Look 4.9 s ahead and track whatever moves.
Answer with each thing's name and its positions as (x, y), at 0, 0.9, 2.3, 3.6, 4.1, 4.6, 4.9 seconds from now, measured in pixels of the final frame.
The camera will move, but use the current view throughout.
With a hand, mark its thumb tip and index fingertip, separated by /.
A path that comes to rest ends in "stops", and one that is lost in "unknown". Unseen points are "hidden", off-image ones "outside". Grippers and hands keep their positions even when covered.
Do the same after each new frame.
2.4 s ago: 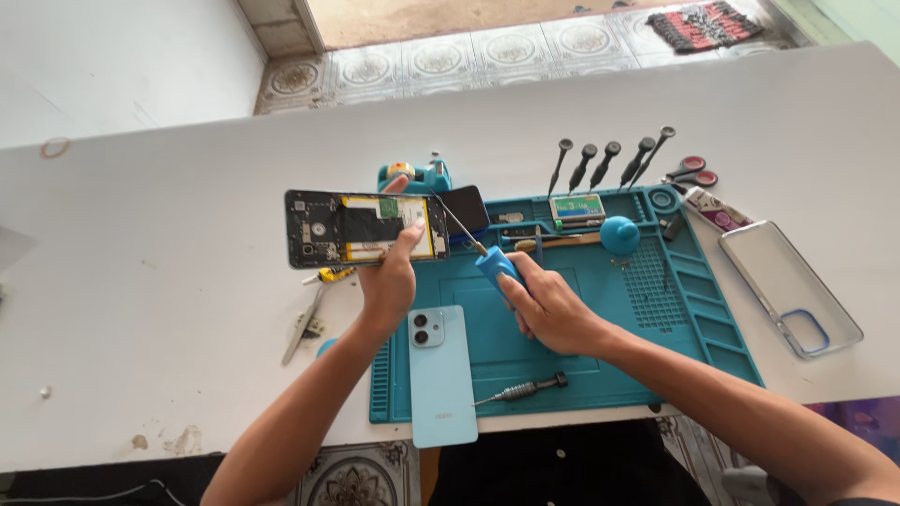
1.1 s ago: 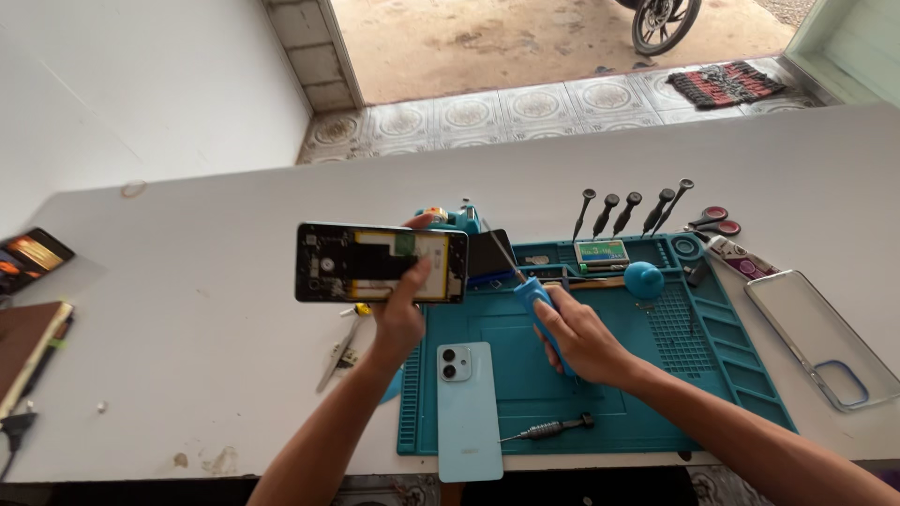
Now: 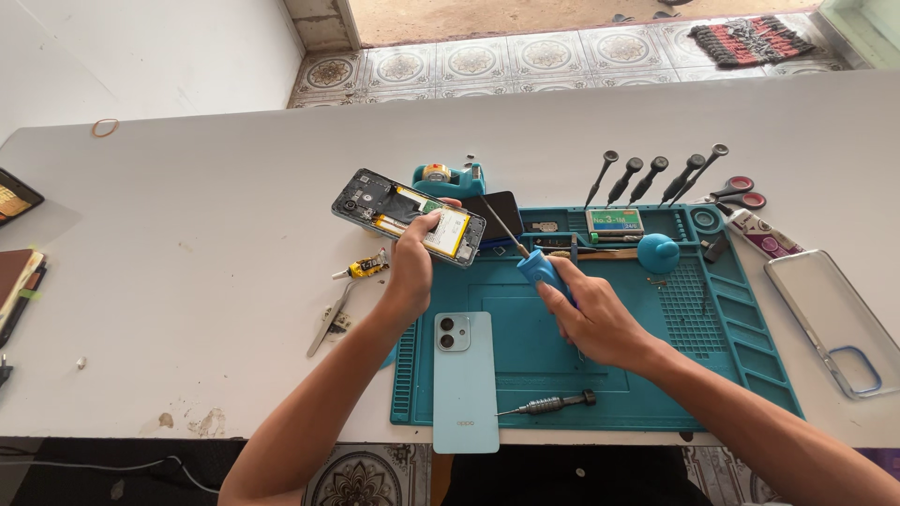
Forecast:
opened smartphone chassis with exposed battery: (408, 218) (400, 213) (432, 239) (440, 247) stops
left hand: (434, 203)/(461, 195) (433, 206)/(447, 191) (494, 238)/(457, 195) (504, 246)/(464, 206) stops

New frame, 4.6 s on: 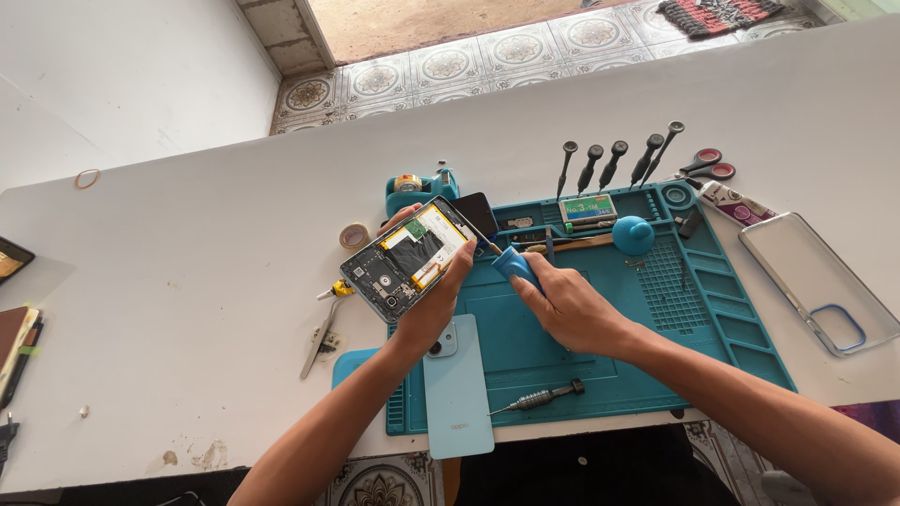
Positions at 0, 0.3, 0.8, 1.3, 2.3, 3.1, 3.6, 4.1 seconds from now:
left hand: (468, 249)/(422, 213) (468, 249)/(422, 213) (469, 246)/(423, 209) (451, 243)/(422, 211) (450, 248)/(420, 213) (449, 246)/(420, 211) (458, 247)/(424, 213) (464, 260)/(482, 243)

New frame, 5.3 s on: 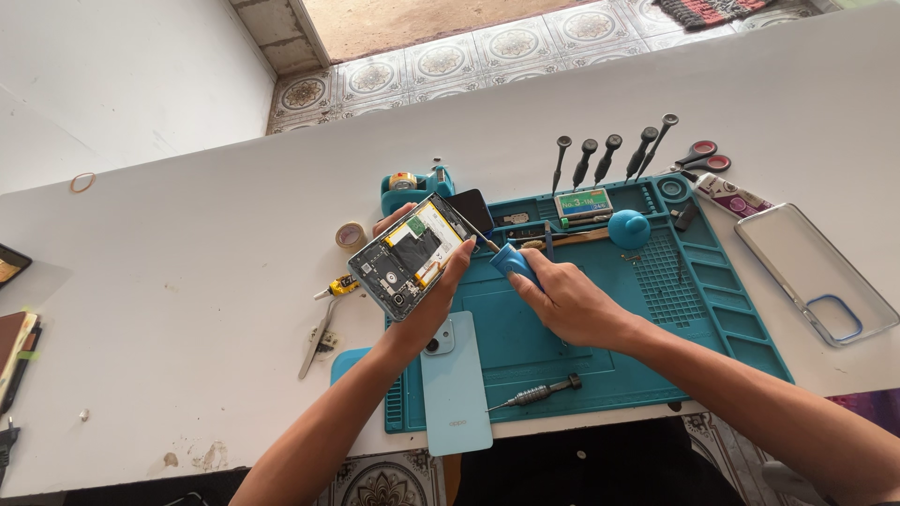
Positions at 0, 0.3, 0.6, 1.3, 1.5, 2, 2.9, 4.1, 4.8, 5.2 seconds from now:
opened smartphone chassis with exposed battery: (413, 254) (414, 253) (408, 253) (415, 255) (409, 254) (406, 252) (407, 250) (402, 250) (398, 226) (398, 211)
blue-handled rotary tool with long metal shaft: (510, 263) (512, 262) (510, 263) (513, 263) (514, 262) (512, 260) (512, 260) (511, 259) (524, 246) (524, 243)
left hand: (467, 249)/(428, 213) (469, 249)/(430, 213) (464, 248)/(430, 212) (471, 250)/(429, 209) (469, 251)/(424, 210) (472, 252)/(430, 206) (472, 251)/(428, 204) (465, 244)/(424, 204) (433, 226)/(428, 223) (410, 201)/(402, 203)
right hand: (512, 277)/(515, 273) (514, 277)/(518, 274) (512, 278)/(515, 273) (516, 277)/(516, 271) (517, 277)/(515, 267) (516, 278)/(512, 266) (517, 275)/(510, 264) (515, 274)/(515, 268) (529, 251)/(518, 251) (531, 252)/(516, 245)

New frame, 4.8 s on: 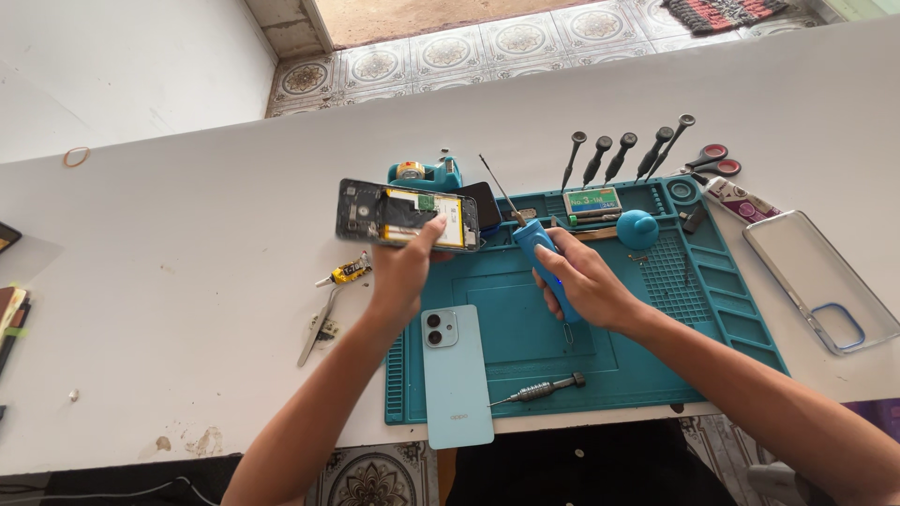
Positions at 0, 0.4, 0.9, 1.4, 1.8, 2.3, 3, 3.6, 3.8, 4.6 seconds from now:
opened smartphone chassis with exposed battery: (408, 216) (409, 202) (399, 200) stops
blue-handled rotary tool with long metal shaft: (534, 242) (535, 239) (532, 246) (533, 266) (529, 271) stops
left hand: (444, 218)/(438, 215) (422, 192)/(413, 194) (429, 202)/(399, 198) (413, 201)/(402, 190) (407, 195)/(393, 189) (408, 197)/(388, 192) (412, 200)/(393, 194) (412, 201)/(395, 193) (414, 204)/(397, 194) (429, 209)/(395, 193)
right hand: (540, 248)/(528, 248) (542, 248)/(526, 241) (541, 259)/(528, 246) (544, 285)/(534, 263) (538, 289)/(525, 267) (536, 291)/(534, 280) (534, 289)/(532, 277) stops

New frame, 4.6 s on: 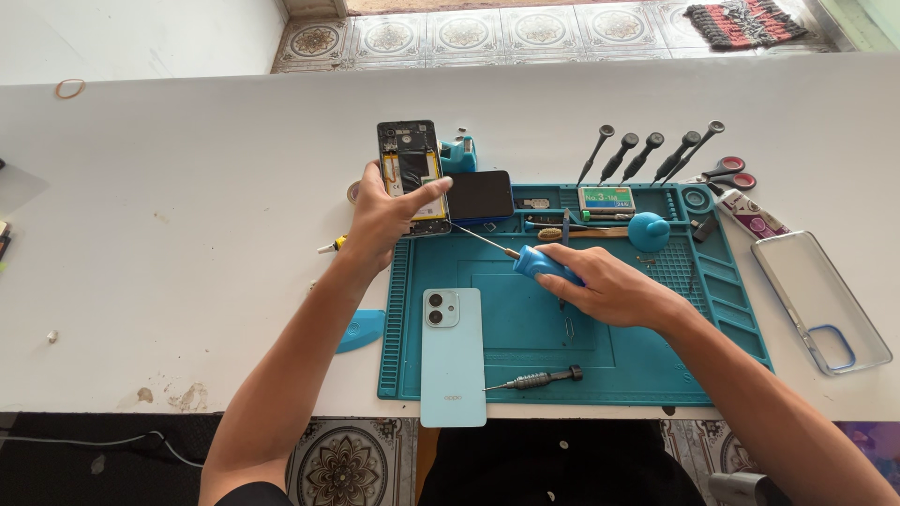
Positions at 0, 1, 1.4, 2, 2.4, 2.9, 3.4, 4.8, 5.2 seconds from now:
opened smartphone chassis with exposed battery: (413, 177) (412, 172) (407, 170) (395, 176) (396, 173) (397, 174) (397, 171) (403, 175) (403, 176)
left hand: (446, 183)/(412, 164) (448, 187)/(397, 154) (442, 181)/(391, 156) (434, 175)/(381, 170) (435, 179)/(380, 170) (437, 182)/(383, 172) (438, 180)/(385, 175) stops
right hand: (542, 281)/(535, 262) (553, 260)/(537, 244) (541, 269)/(532, 254) (530, 273)/(525, 251) stops

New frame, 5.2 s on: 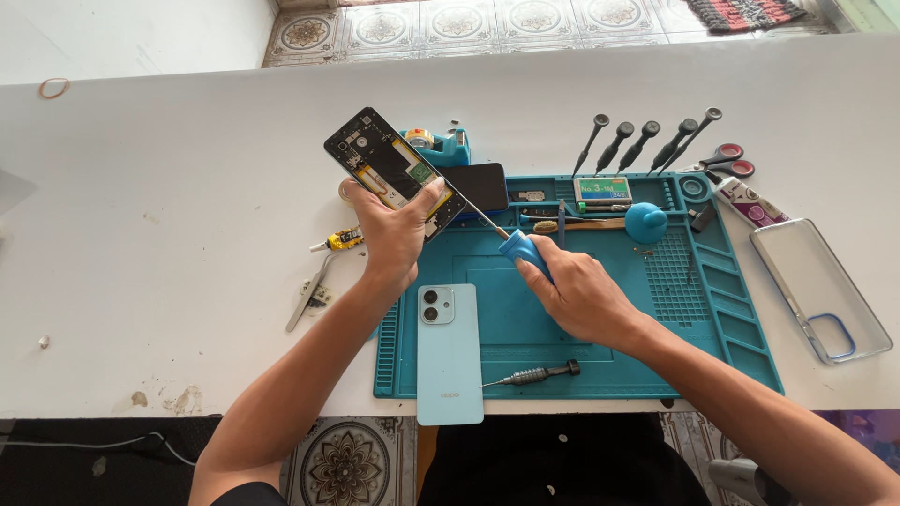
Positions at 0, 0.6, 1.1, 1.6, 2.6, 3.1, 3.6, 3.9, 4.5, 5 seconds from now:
left hand: (438, 183)/(381, 177) (437, 184)/(384, 176) (439, 186)/(386, 176) (439, 186)/(386, 176) (443, 189)/(393, 176) (444, 190)/(394, 176) (445, 193)/(395, 176) stops

